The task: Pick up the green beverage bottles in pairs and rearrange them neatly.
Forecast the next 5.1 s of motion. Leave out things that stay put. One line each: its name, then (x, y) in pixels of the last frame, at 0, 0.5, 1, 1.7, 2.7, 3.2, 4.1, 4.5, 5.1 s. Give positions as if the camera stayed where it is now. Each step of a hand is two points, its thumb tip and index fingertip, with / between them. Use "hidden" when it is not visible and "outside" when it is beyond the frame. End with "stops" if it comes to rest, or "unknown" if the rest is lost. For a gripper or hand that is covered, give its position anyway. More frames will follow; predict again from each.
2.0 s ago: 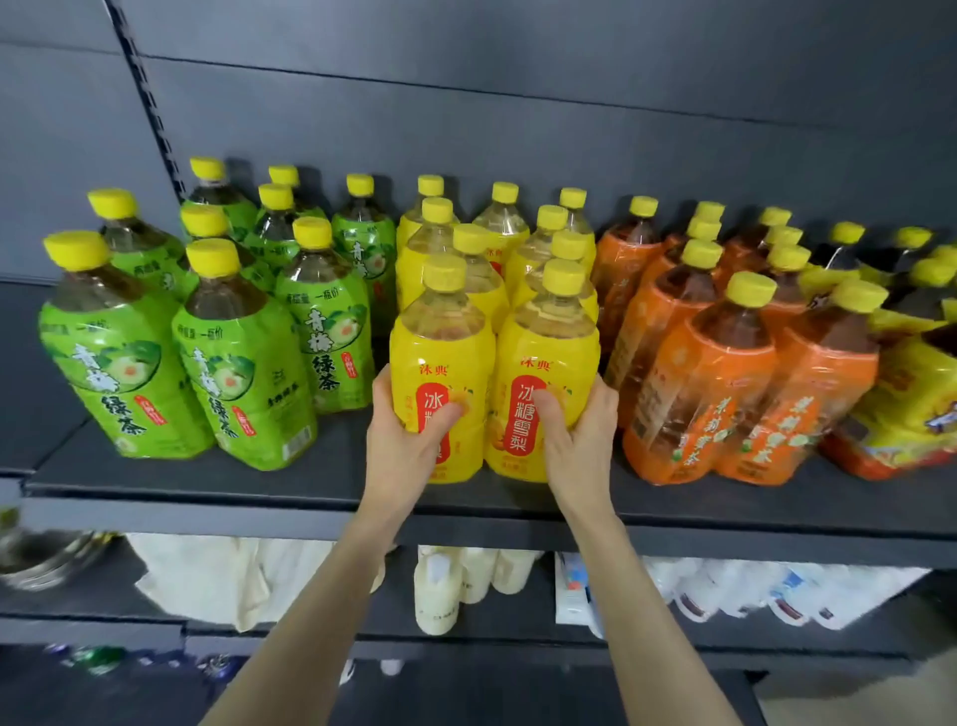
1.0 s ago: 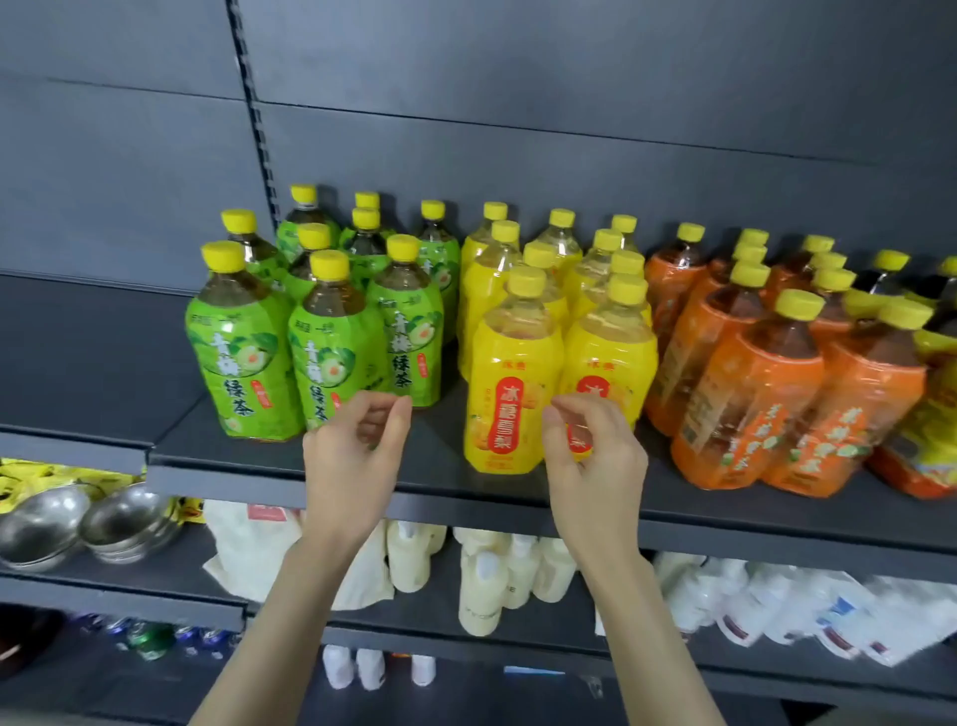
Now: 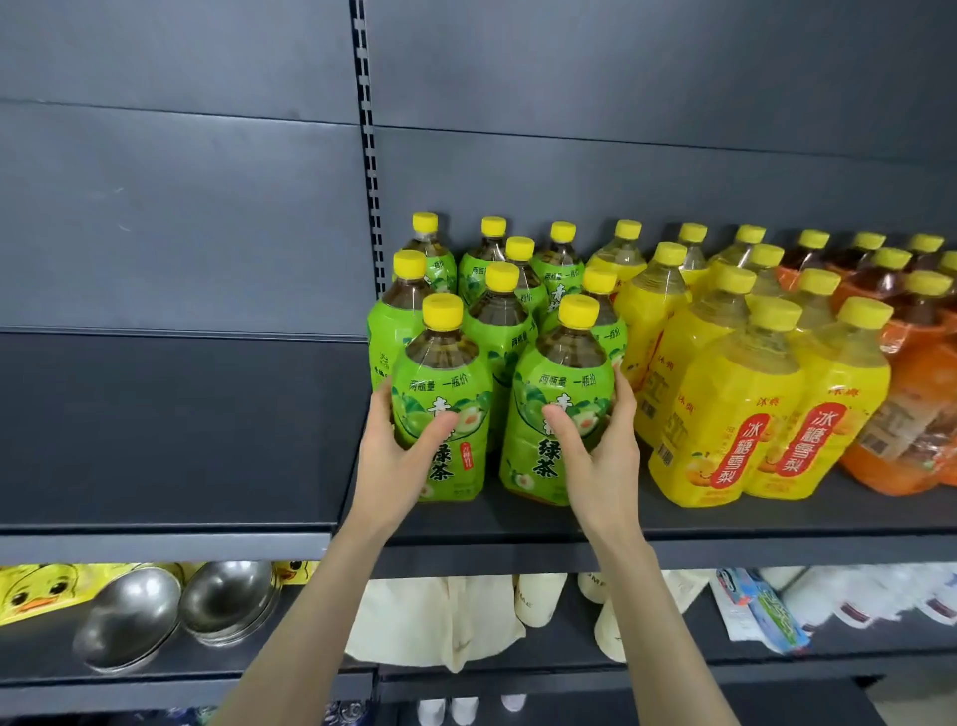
green tea bottle: (441, 407) (431, 408) (399, 420) (472, 415) (469, 412) (431, 416) (416, 360) (418, 354) (412, 353)
green tea bottle: (558, 407) (579, 399) stops
green tea bottle: (395, 326) (395, 326) (395, 326) (417, 348) (436, 325) (416, 279) stops
left hand: (451, 410)/(409, 372) (433, 412)/(407, 374) (393, 417)/(382, 384) (406, 352)/(373, 333) (414, 336)/(396, 319) (362, 362)/(394, 358) (372, 328)/(395, 320) (375, 328)/(403, 327) (382, 336)/(399, 337)
right hand: (548, 402)/(612, 359) (574, 401)/(638, 367) (421, 444)/(440, 394) (473, 432)/(520, 394) (474, 431)/(520, 398) (440, 439)/(479, 419) (423, 407)/(461, 380) (420, 395)/(455, 372) (433, 396)/(461, 382)

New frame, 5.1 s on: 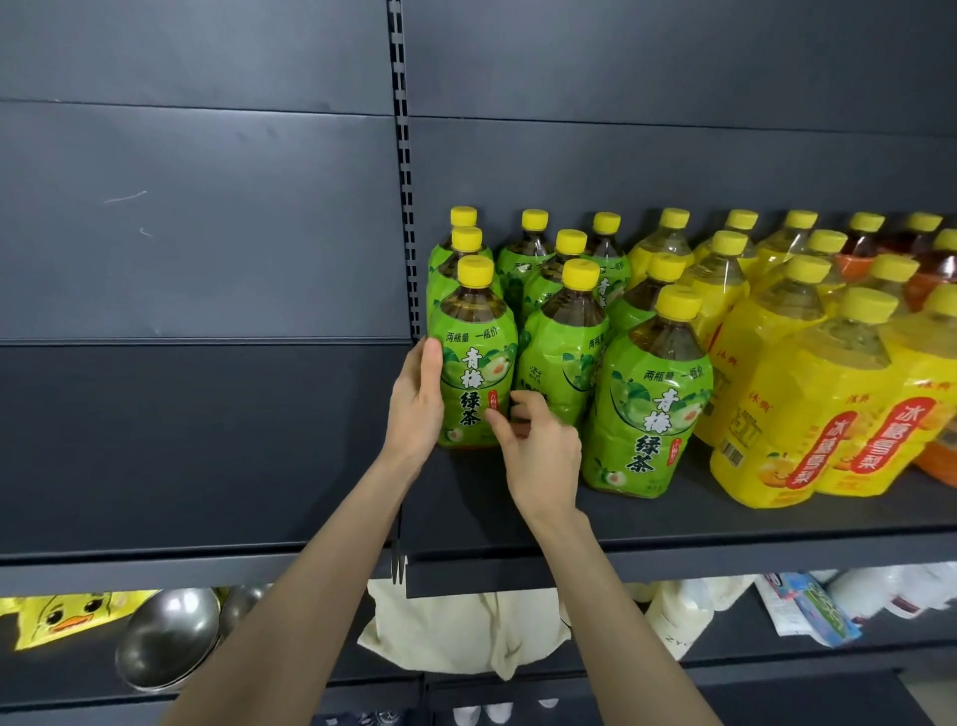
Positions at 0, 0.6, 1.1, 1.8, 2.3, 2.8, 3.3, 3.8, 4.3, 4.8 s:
green tea bottle: (473, 359) (498, 346) stops
green tea bottle: (649, 400) (649, 400) (667, 398) (676, 386) stops
green tea bottle: (564, 347) (564, 347) (573, 360) (579, 397) (522, 419) (444, 419) (443, 418) (443, 416) (448, 417) (527, 417)
green tea bottle: (549, 280) (549, 280) (549, 280) (549, 280) (549, 280) (555, 317) (554, 316) (543, 319) (537, 317) (529, 281)
left hand: (436, 341)/(446, 340) (564, 390)/(543, 373) (613, 334)/(551, 292) (602, 375)/(556, 322) (528, 394)/(483, 345) (450, 396)/(386, 358) (437, 400)/(393, 364) (434, 402)/(390, 368) (437, 402)/(395, 364) (490, 400)/(467, 353)
right hand: (490, 402)/(514, 386) (649, 418)/(707, 396) (661, 411)/(690, 354) (673, 400)/(698, 362) (665, 441)/(681, 414) (559, 333)/(594, 297) (549, 327)/(595, 306) (539, 332)/(582, 318) (549, 332)/(579, 313) (551, 414)/(540, 387)

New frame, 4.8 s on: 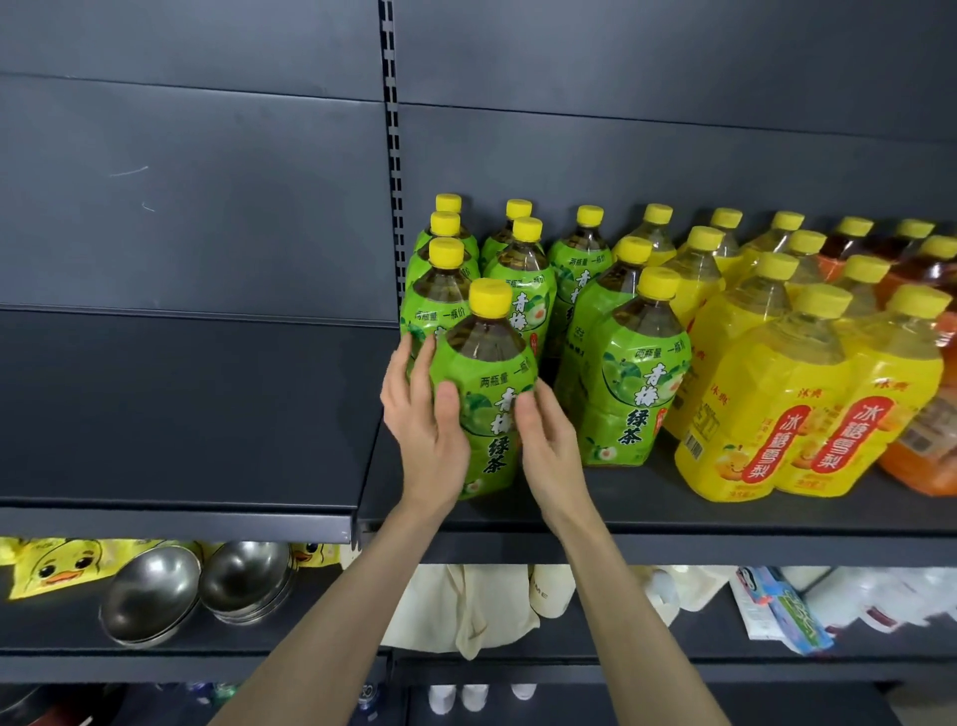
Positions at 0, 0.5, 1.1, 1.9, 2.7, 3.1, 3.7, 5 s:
green tea bottle: (434, 311) (443, 343) (440, 339) stops
green tea bottle: (634, 374) (634, 374) (634, 374) (634, 374) (634, 374) (636, 375) (567, 397) (533, 394)
green tea bottle: (483, 394) (528, 367) (523, 342) (524, 340) (558, 328) stops
left hand: (439, 371)/(430, 329) (445, 350)/(381, 320) (459, 365)/(416, 332) (459, 364)/(418, 330) (504, 388)/(501, 380) (611, 384)/(579, 359) (571, 389)/(516, 371) (522, 393)/(485, 372)
right hand: (507, 392)/(502, 367) (523, 369)/(566, 342) (514, 348)/(555, 330) (516, 345)/(559, 325) (632, 395)/(649, 385) (662, 367)/(674, 340) (626, 385)/(621, 358) (599, 370)/(628, 353)

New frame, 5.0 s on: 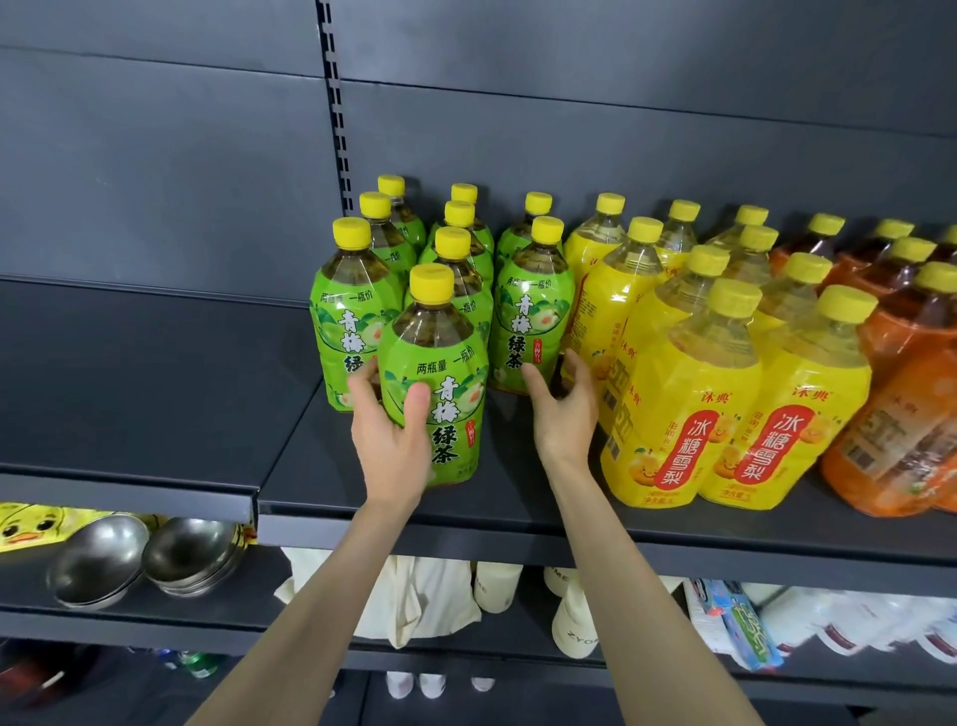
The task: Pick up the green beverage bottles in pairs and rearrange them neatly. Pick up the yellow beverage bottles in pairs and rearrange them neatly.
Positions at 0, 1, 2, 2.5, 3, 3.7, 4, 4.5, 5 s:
green tea bottle: (434, 383) (532, 348) (534, 338) (536, 338) (530, 322) stops
green tea bottle: (467, 292) (467, 292) (455, 328) (456, 326) (446, 333) stops
green tea bottle: (531, 310) (525, 267) stops
left hand: (412, 381)/(388, 359) (494, 342)/(443, 286) (459, 359)/(442, 291) (466, 358)/(449, 292) (466, 356)/(460, 341) (716, 424)/(673, 398) (719, 405)/(641, 380) (703, 387)/(640, 368) (704, 394)/(647, 372)
right hand: (526, 364)/(564, 348) (552, 360)/(572, 331) (532, 357)/(587, 320) (531, 358)/(587, 318) (564, 371)/(575, 350) (842, 441)/(818, 428) (852, 432)/(840, 416) (795, 420)/(795, 378) (811, 411)/(820, 374)

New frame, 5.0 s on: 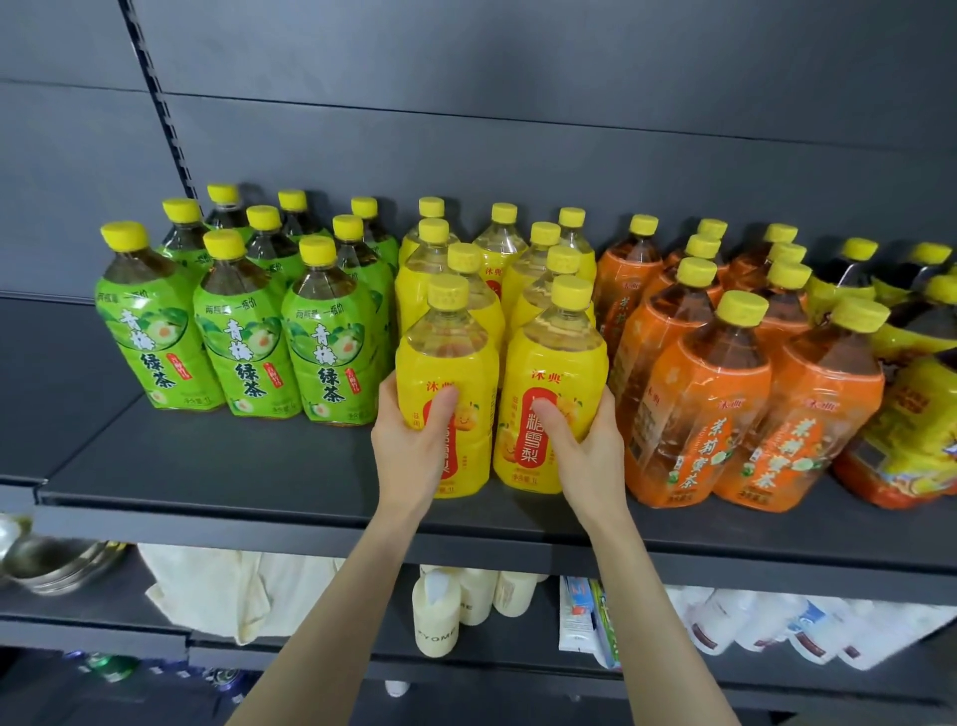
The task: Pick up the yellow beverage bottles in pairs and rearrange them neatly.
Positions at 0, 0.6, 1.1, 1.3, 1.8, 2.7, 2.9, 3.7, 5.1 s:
yellow pear drink bottle: (447, 395) (419, 400) (331, 394) (319, 391) (326, 388) (327, 389) (325, 388) (325, 389) (407, 396)
yellow pear drink bottle: (552, 394) (561, 393) (565, 392) (565, 392) (565, 392) (565, 392) (565, 392) (565, 392) (513, 400)
yellow pear drink bottle: (481, 304) (481, 304) (465, 350) (469, 351) (452, 351) (434, 342) (431, 341) (414, 337) (422, 302)
left hand: (444, 385)/(421, 366) (414, 387)/(387, 365) (315, 376)/(298, 353) (303, 379)/(294, 357) (309, 382)/(300, 359) (306, 383)/(293, 357) (306, 383)/(293, 356) (307, 383)/(299, 358) (398, 395)/(362, 368)
right hand: (538, 400)/(569, 366) (552, 421)/(611, 390) (442, 370)/(492, 339) (444, 363)/(500, 346) (420, 347)/(474, 330) (411, 346)/(439, 320) (409, 342)/(438, 322) (408, 349)/(452, 326) (489, 402)/(550, 355)

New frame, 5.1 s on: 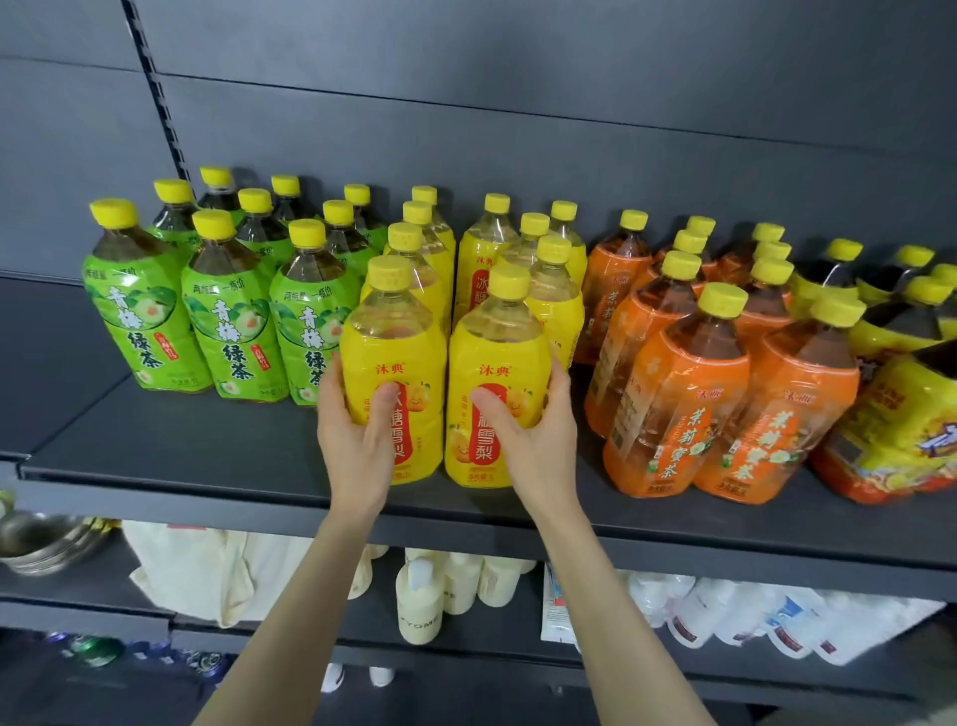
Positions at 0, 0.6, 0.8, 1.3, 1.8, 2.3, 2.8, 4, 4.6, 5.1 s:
yellow pear drink bottle: (393, 380) (362, 373) (360, 378) (360, 378) (360, 378) (360, 378) (360, 378) (384, 380) (476, 361) (485, 331)
yellow pear drink bottle: (498, 386) (461, 371) (456, 373) (456, 373) (456, 373) (456, 373) (456, 373) (482, 390) (560, 401) (557, 398)
yellow pear drink bottle: (556, 317) (556, 317) (556, 317) (556, 317) (538, 333) (550, 318) (550, 304) (526, 300) stops
yellow pear drink bottle: (519, 256) (519, 256) (519, 256) (519, 256) (517, 274) (536, 277) (540, 273) stops
left hand: (383, 377)/(349, 351) (353, 366)/(303, 342) (345, 334)/(306, 308) (534, 164)/(522, 154) (551, 223)/(540, 230) (575, 223)/(566, 227) (576, 224)/(574, 226) (398, 384)/(327, 300) (476, 368)/(447, 289) (485, 333)/(450, 276)
right hand: (472, 385)/(535, 342) (434, 369)/(508, 333) (502, 345)/(533, 327) (551, 247)/(567, 233) (547, 257)/(546, 243) (563, 254)/(564, 239) (564, 252)/(566, 232) (468, 398)/(531, 331) (550, 410)/(592, 365) (547, 406)/(588, 360)

